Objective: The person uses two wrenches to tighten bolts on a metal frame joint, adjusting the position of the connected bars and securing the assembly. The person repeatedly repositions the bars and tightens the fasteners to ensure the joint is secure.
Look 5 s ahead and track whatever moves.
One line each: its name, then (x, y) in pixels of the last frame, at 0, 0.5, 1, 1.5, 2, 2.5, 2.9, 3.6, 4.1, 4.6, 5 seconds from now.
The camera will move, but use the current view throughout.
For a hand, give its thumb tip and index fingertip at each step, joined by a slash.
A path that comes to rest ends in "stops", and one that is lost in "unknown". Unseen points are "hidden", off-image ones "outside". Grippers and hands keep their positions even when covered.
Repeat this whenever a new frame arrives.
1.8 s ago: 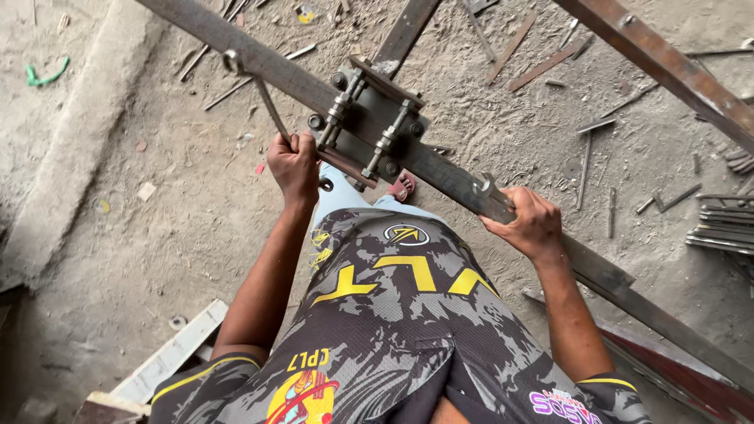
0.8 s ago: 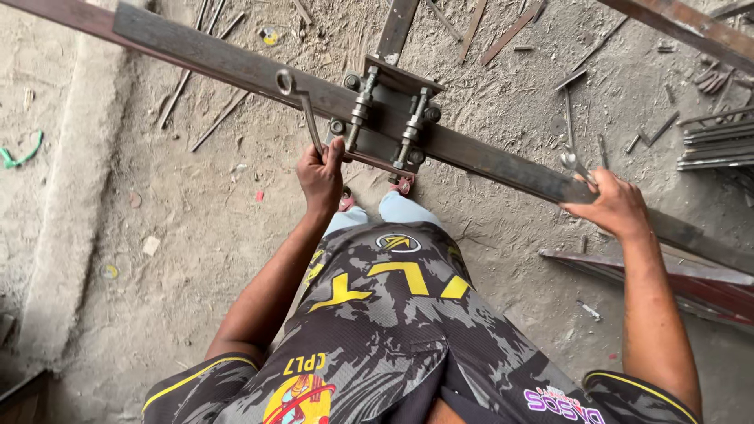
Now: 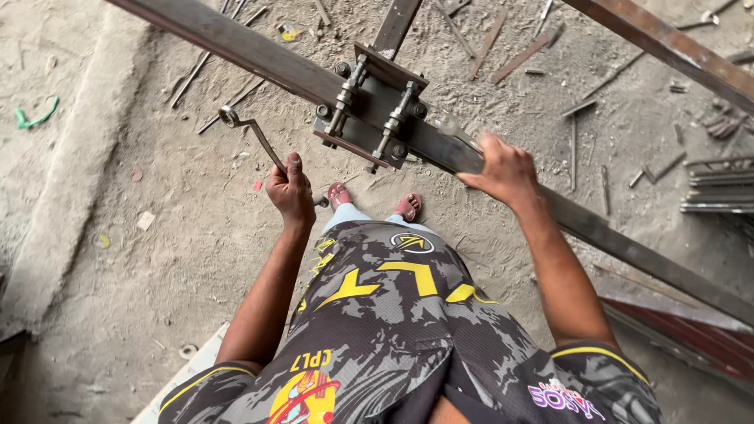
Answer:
offset ring wrench: (272, 154) (279, 181) (264, 169) (275, 143) (324, 157) (344, 147) stops
silver open-end wrench: (474, 146) (571, 197) (469, 150) (478, 153) (468, 122) (464, 115) (455, 103) (449, 89) (447, 91) (448, 92) (450, 107)
long grey square steel tube: (332, 93) (420, 139) (340, 94) (349, 95) (371, 113) stops
left hand: (291, 158)/(295, 173) (297, 179)/(302, 194) (283, 168)/(289, 186) (302, 151)/(291, 172) (354, 159)/(338, 181) (382, 145)/(363, 174) (378, 146)/(366, 168) stops
right hand: (462, 179)/(484, 155) (549, 224)/(576, 200) (462, 181)/(485, 160) (465, 182)/(489, 155) (483, 130)/(481, 122) (477, 119)/(472, 116) (468, 103)/(468, 106) (463, 78)/(461, 80) (457, 86)/(458, 84) (446, 104)/(477, 88) (457, 110)/(474, 113)

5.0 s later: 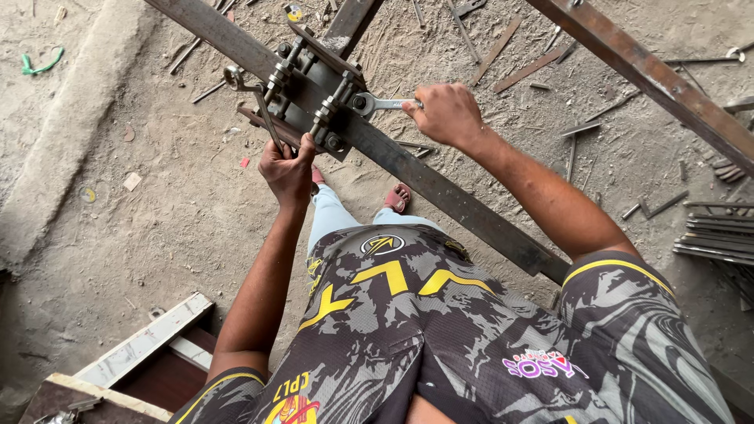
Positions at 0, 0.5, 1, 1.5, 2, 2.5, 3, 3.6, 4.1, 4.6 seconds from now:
silver open-end wrench: (401, 105) (398, 106) (396, 98) (399, 120) (397, 127) (399, 112) (402, 118) (453, 174) (378, 183) (371, 176)
left hand: (306, 135)/(297, 154) (306, 137)/(294, 161) (305, 136)/(298, 154) (306, 135)/(296, 155) (307, 136)/(295, 159) (306, 134)/(291, 160) (309, 135)/(295, 158) (307, 132)/(296, 155) (300, 137)/(287, 160) (295, 144)/(262, 145)
right hand: (406, 108)/(426, 114) (407, 106)/(423, 120) (406, 99)/(428, 101) (401, 124)/(422, 132) (400, 130)/(417, 142) (405, 116)/(425, 122) (407, 119)/(422, 129) (458, 194)/(461, 187) (386, 204)/(389, 198) (375, 186)/(379, 183)

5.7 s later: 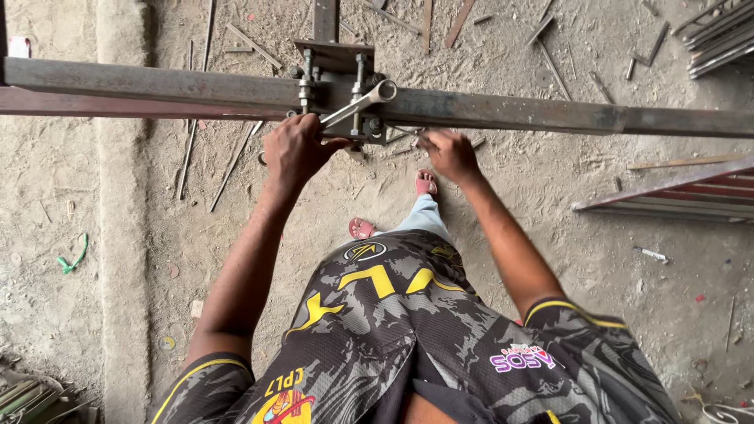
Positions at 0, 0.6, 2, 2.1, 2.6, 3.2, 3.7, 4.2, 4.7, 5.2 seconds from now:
offset ring wrench: (326, 121) (291, 131) (305, 244) (305, 238) (315, 196) (306, 214) (313, 229) (314, 230) (320, 192) (317, 198)
silver open-end wrench: (417, 134) (707, 128) (573, 84) (606, 89) outside (648, 90) (448, 87) (540, 94) (715, 91) (727, 90)
long grey square steel tube: (312, 95) (308, 98) (351, 106) (383, 105) (460, 110) (412, 108) (306, 96) (357, 104) (458, 109) (462, 109)
left hand: (348, 145)/(312, 137) (319, 137)/(293, 155) (319, 229)/(323, 261) (320, 223)/(323, 255) (333, 186)/(330, 220) (321, 198)/(322, 232) (329, 213)/(331, 246) (329, 214)/(331, 247) (339, 183)/(337, 216) (336, 188)/(334, 221)
right hand: (421, 142)/(423, 139) (680, 127)/(654, 129) (521, 133)/(549, 102) (552, 137)/(581, 107) (685, 142)/(713, 117) (594, 136)/(616, 107) (450, 126)/(474, 100) (525, 131)/(550, 108) (672, 138)/(696, 112) (683, 137)/(710, 118)

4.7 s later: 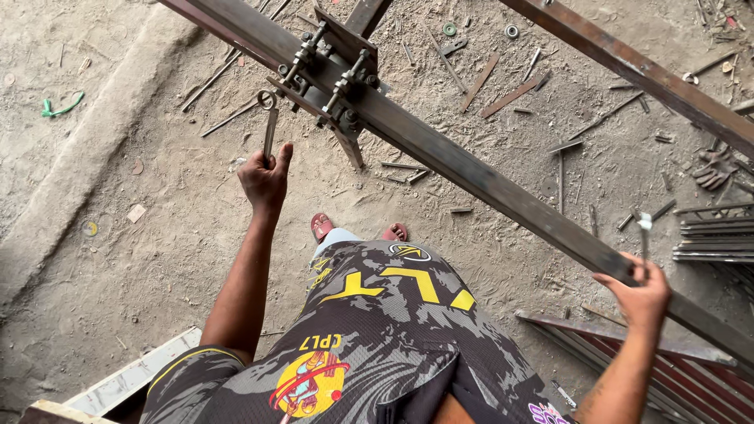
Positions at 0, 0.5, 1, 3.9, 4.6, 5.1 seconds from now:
offset ring wrench: (267, 144) (261, 148) (259, 160) (396, 232) (406, 244) (370, 326)
silver open-end wrench: (646, 251) (657, 257) (495, 166) hidden hidden (482, 189)
long grey square steel tube: (430, 147) (435, 150) (351, 89) hidden hidden (381, 109)
left hand: (289, 146)/(271, 174) (284, 149)/(266, 177) (280, 158)/(264, 186) (406, 235)/(393, 244) (415, 248)/(402, 254) (383, 323)/(369, 326)
right hand: (595, 273)/(624, 262) (605, 279)/(635, 274) (474, 195)/(502, 187) unknown

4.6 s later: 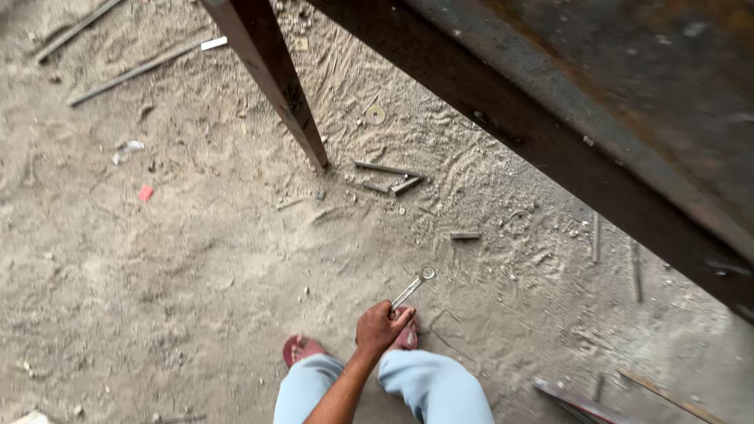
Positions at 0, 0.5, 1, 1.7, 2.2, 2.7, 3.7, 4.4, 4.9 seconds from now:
offset ring wrench: (397, 304) outside outside hidden hidden hidden outside outside outside
silver open-end wrench: hidden outside (410, 370) (289, 133) (267, 121) (369, 105) hidden (289, 64) outside
left hand: (412, 312)/(390, 320) outside outside unknown

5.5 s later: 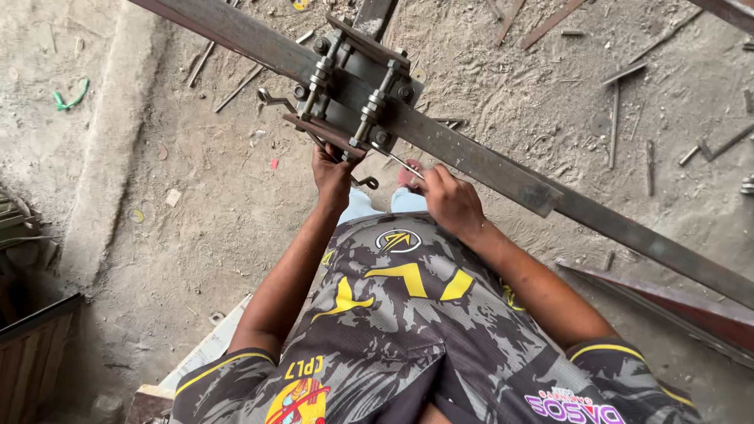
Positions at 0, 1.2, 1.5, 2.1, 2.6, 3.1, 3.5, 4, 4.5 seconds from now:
silver open-end wrench: (409, 168) (404, 161) (394, 159) (400, 162) (414, 164) (408, 166) (395, 160) (436, 170) (385, 165)
right hand: (419, 181)/(423, 175) (412, 170)/(413, 161) (396, 165)/(403, 168) (410, 174)/(413, 172) (427, 176)/(422, 166) (418, 178)/(414, 169) (405, 181)/(400, 175) (437, 173)/(444, 177) (383, 180)/(383, 152)

